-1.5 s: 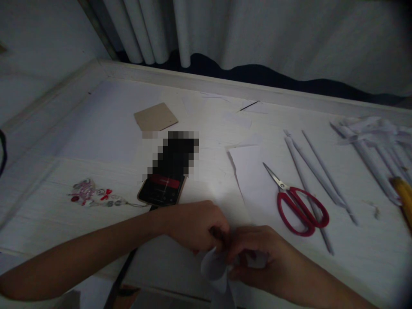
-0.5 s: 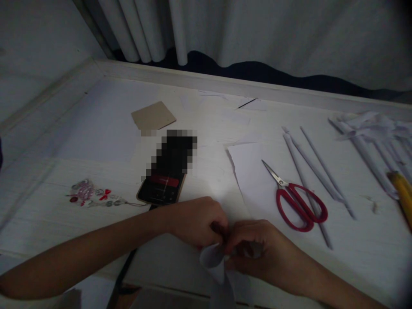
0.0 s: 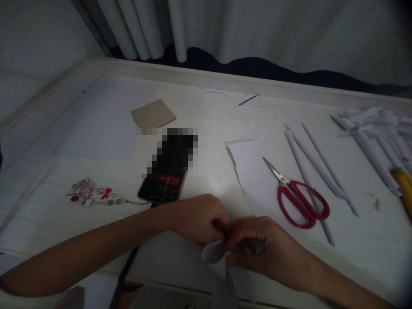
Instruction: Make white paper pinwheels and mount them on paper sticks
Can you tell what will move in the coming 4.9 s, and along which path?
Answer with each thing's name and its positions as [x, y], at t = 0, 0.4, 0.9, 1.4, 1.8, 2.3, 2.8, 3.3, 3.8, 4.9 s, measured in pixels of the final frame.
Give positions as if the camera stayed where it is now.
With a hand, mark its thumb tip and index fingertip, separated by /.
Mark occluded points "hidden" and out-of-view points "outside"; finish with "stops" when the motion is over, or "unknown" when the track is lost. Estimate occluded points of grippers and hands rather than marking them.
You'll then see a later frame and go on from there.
left hand: [218, 240]/[223, 252] [218, 239]/[222, 251] [223, 242]/[226, 254] [221, 241]/[228, 257] [222, 246]/[228, 253] [223, 244]/[233, 254] [223, 242]/[229, 254] [226, 246]/[230, 252] [227, 248]/[232, 254] [226, 241]/[226, 252]
right hand: [228, 263]/[226, 258] [227, 262]/[225, 257] [234, 271]/[231, 261] [233, 270]/[230, 263] [235, 273]/[231, 266] [236, 278]/[231, 269] [236, 275]/[230, 268] [239, 283]/[235, 276] [237, 279]/[234, 273] [229, 269]/[228, 261]

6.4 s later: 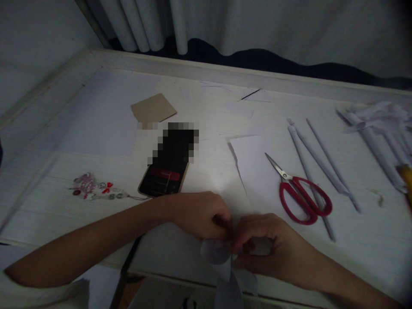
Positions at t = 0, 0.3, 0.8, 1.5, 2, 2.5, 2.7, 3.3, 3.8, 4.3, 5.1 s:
white paper pinwheel on a stick: [226, 264] [226, 265] [225, 264] [223, 264] [223, 264] [228, 259] [228, 257] [237, 241] [243, 249] [244, 246] [244, 229]
left hand: [228, 238]/[228, 245] [227, 239]/[230, 245] [228, 240]/[230, 247] [226, 238]/[226, 245] [226, 237]/[226, 246] [230, 235]/[233, 238] [224, 234]/[234, 239] [242, 269]/[243, 233] [238, 248]/[238, 243] [246, 284]/[233, 257] [250, 258]/[241, 229]
right hand: [235, 266]/[233, 259] [234, 266]/[233, 259] [235, 263]/[232, 260] [229, 262]/[228, 256] [229, 258]/[226, 253] [236, 259]/[230, 254] [240, 263]/[233, 252] [239, 254]/[247, 226] [252, 277]/[246, 227] [262, 290]/[240, 247] [245, 246]/[241, 228]

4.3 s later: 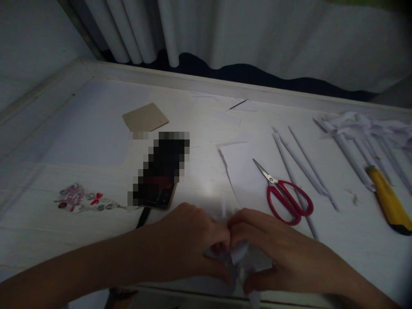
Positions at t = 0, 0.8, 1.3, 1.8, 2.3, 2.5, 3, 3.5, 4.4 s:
white paper pinwheel on a stick: [234, 251] [234, 234] [235, 230] [235, 226] [237, 226] [236, 220] [239, 216] [239, 218] [240, 213]
left hand: [237, 288]/[225, 262] [240, 262]/[232, 234] [232, 247]/[234, 231] [231, 240]/[233, 226] [228, 237]/[231, 225] [224, 232]/[225, 231] [224, 249]/[235, 255] [237, 252]/[236, 202] [233, 223]/[236, 203]
right hand: [252, 293]/[231, 252] [236, 251]/[232, 233] [237, 262]/[236, 226] [239, 258]/[236, 222] [242, 244]/[232, 218] [244, 238]/[232, 219] [264, 234]/[261, 241] [254, 232]/[250, 222] [244, 226]/[248, 210]

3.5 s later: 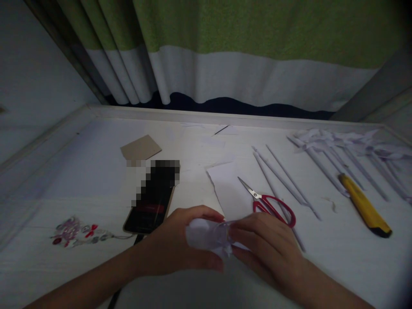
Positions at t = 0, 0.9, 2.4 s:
left hand: [220, 269]/[221, 221] [218, 242]/[221, 222] [214, 241]/[219, 225]
right hand: [235, 248]/[231, 239] [229, 244]/[231, 228] [228, 246]/[222, 237]

